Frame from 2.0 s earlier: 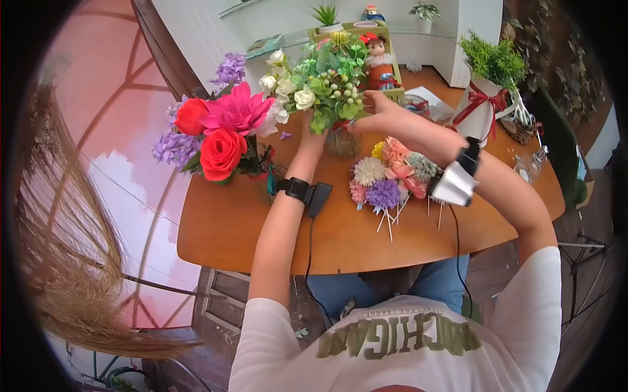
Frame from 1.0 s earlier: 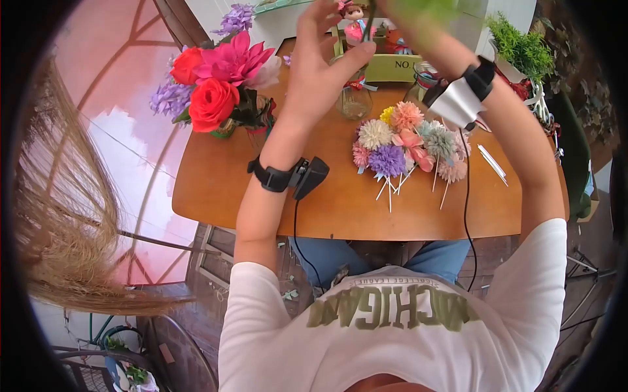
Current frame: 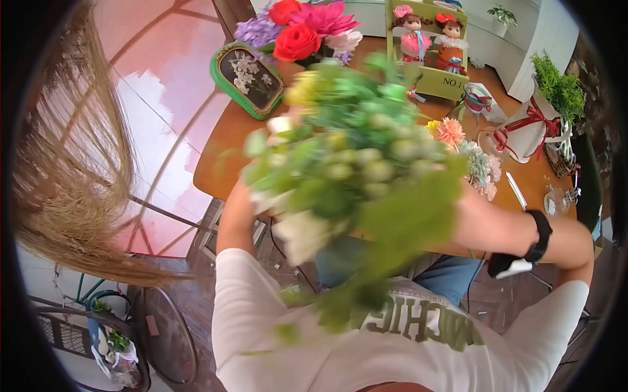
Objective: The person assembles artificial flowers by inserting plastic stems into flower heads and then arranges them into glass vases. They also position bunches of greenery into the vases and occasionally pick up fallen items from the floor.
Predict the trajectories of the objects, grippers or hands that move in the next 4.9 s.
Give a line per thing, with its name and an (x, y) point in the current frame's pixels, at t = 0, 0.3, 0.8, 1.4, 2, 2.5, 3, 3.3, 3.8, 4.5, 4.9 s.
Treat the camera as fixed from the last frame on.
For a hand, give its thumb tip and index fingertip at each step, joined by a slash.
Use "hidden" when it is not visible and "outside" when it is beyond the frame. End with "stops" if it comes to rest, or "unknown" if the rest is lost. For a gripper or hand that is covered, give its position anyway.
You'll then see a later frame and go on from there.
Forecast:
green and white bouquet: (353, 167) (268, 121) (299, 123) (298, 103) stops
red, pink and purple bouquet: (299, 31) (314, 23) (307, 24) (310, 28) (303, 20) outside (282, 36) (289, 147) (282, 149) (289, 139) (303, 156)
glass vase with red and teal ribbon: (329, 103) (334, 87) (330, 92) (330, 92) (330, 97) (330, 87) stops
left hand: (332, 93)/(323, 83) (256, 154)/(262, 146) (298, 180)/(296, 147) (327, 186)/(328, 162) (317, 79)/(307, 69) (311, 53)/(306, 46) (331, 159)/(333, 141) (329, 227)/(337, 214) (303, 210)/(311, 200) (308, 199)/(312, 192) (427, 205)/(434, 196)
right hand: (399, 206)/(384, 154) (327, 141)/(304, 106) (338, 151)/(318, 116) (302, 75)/(315, 74) (311, 65)/(316, 63) (297, 14)/outside (332, 86)/(329, 50) (349, 150)/(339, 121) (351, 170)/(340, 138) (452, 154)/(446, 121) (525, 141)/(519, 115)

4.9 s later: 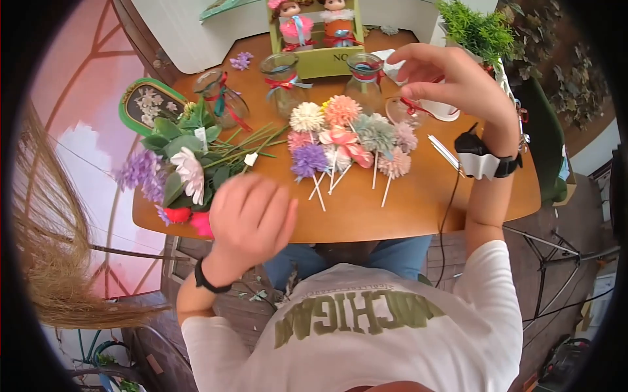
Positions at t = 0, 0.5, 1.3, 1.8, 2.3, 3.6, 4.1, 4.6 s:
pale pink pompom flower: (404, 136) (404, 136) (404, 136) (404, 136) (404, 136) (402, 140) (398, 62) (370, 51)
left hand: (287, 199)/(285, 189) (334, 131)/(327, 130) (384, 57)/(372, 50) (301, 120)/(302, 99) (314, 131)/(311, 114) (352, 137)/(347, 118) (389, 81)/(399, 44) (372, 64)/(357, 39)
right hand: (406, 94)/(393, 65) (433, 89)/(423, 60) (395, 126)/(381, 102) (396, 133)/(377, 105) (415, 115)/(403, 89) (413, 151)/(400, 134) (415, 69)/(400, 28) (389, 74)/(390, 69)

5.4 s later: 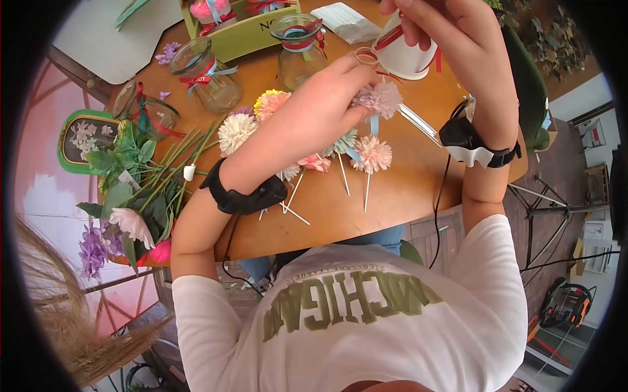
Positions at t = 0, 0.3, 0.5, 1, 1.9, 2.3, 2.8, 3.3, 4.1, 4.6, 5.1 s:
light peach pompom flower: (371, 154) (371, 154) (370, 159) (317, 39) (376, 122) (370, 161) stops
off-white pompom flower: (329, 107) (329, 107) (329, 107) (329, 107) (342, 112) (346, 114) (307, 36) (303, 49) (341, 108) stops
sage green pompom flower: (341, 142) (341, 142) (341, 142) (341, 142) (341, 142) (341, 142) (341, 142) (341, 142) (337, 146) (290, 33) (282, 52)
bunch of white plastic stems: hidden hidden hidden (366, 34) outside outside (355, 27) outside (445, 5) (363, 32) (407, 6)
left hand: (370, 113)/(374, 84) (367, 146)/(383, 117) (363, 169)/(374, 151) (325, 52)/(315, 21) (379, 122)/(383, 90) (331, 121)/(350, 104) (300, 56)/(306, 20) (300, 60)/(302, 35) (321, 153)/(332, 137) (294, 56)/(297, 20) (286, 60)/(286, 36)
right hand: outside outside outside (347, 57)/(370, 44) (438, 15)/(429, 25) outside (349, 34)/(367, 31) (385, 13)/(391, 17) outside/(456, 27) (332, 44)/(354, 40) (367, 13)/(381, 23)

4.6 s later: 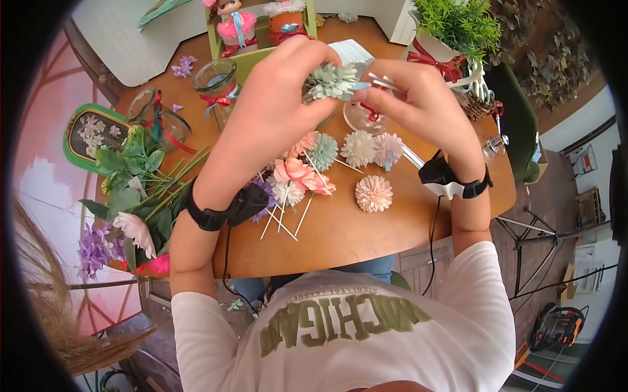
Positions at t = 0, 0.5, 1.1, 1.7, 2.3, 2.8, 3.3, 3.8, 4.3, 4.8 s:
sage green pompom flower: (332, 81) (317, 94) (341, 183) stops
blue-green pompom flower: (322, 150) (322, 150) (329, 153) (330, 96) (351, 130) (371, 169) stops
coral pompom flower: (302, 144) (302, 144) (302, 144) (302, 144) hidden hidden hidden (307, 143) (311, 98) (307, 76)
bunch of white plastic stems: (385, 83) (424, 62) (422, 48) (380, 97) (399, 68) (422, 66) (424, 58) (426, 50) (377, 79) (367, 100)
left hand: (323, 98)/(331, 64) (314, 99)/(317, 77) (318, 168)/(324, 145) (317, 105)/(335, 76) (348, 140)/(356, 116) (374, 142)/(377, 106) (364, 133)/(394, 88) (304, 161)/(316, 129) (308, 105)/(309, 79) (303, 83)/(300, 60)
right hand: (359, 92)/(375, 88) (391, 66)/(399, 74) (399, 39)/(391, 66) (355, 102)/(360, 96) (383, 73)/(384, 72) (437, 24)/(413, 51) (412, 45)/(406, 99) (412, 33)/(421, 91) (343, 81)/(349, 86) (343, 104)/(339, 91)

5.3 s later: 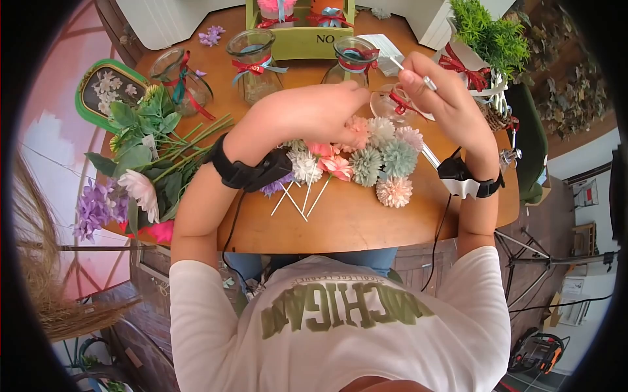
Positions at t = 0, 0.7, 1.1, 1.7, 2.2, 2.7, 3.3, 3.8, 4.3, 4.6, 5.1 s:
pink rose flower: (323, 149) (332, 135) (368, 59) (342, 71) (368, 140) (374, 149) stops
pink rose flower: (337, 168) (337, 168) (337, 168) (337, 168) (337, 168) (343, 161) (366, 48) (359, 48) (397, 132) stops
yellow pompom flower: (315, 119) (315, 119) (315, 119) (315, 119) (315, 119) (315, 119) (315, 119) (315, 119) (316, 116) (316, 114) (357, 75)
bunch of white plastic stems: (420, 76) (443, 67) (414, 86) (431, 84) (460, 60) (457, 57) (428, 91) (448, 74) (463, 67) (456, 64) (425, 86)
left hand: (363, 134)/(361, 112) (341, 135)/(328, 125) (380, 76)/(368, 62) (348, 80)/(351, 67) (357, 133)/(359, 107) (340, 158)/(353, 147) (397, 68)/(369, 45) (384, 69)/(373, 51) (379, 112)/(378, 87) (306, 116)/(314, 95) (352, 81)/(341, 60)
right hand: (397, 79)/(404, 82) (407, 66)/(412, 72) (380, 93)/(378, 79) (414, 89)/(405, 81) (437, 49)/(437, 71) (436, 43)/(428, 64) (383, 95)/(387, 76) (417, 68)/(411, 65) (438, 49)/(434, 73) (427, 48)/(415, 63) (385, 90)/(395, 80)

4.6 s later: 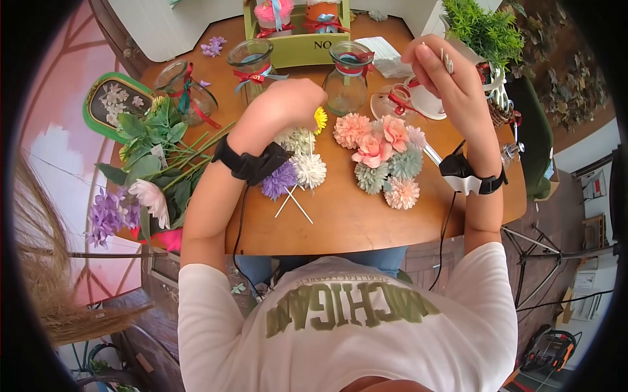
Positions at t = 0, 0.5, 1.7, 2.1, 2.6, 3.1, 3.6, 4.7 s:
yellow pompom flower: (318, 119) (351, 79) (337, 158) stops
pale green pompom flower: (298, 142) (298, 142) (298, 142) (297, 143) (330, 43) (361, 71) (356, 104) (366, 141)
bunch of white plastic stems: (446, 61) (418, 84) (463, 60) (459, 59) (437, 68) (416, 85) (459, 56) (465, 50)
left hand: (308, 121)/(315, 101) (346, 84)/(335, 66) (303, 125)/(307, 101) (290, 142)/(300, 126) (329, 46)/(315, 34) (362, 77)/(376, 48) (341, 111)/(354, 93) (284, 134)/(274, 114)
right hand: (416, 47)/(406, 62) (378, 91)/(388, 81) (444, 46)/(436, 69) (433, 43)/(419, 53) (395, 70)/(403, 67) (385, 86)/(387, 71) (440, 41)/(429, 49) (445, 34)/(426, 44)

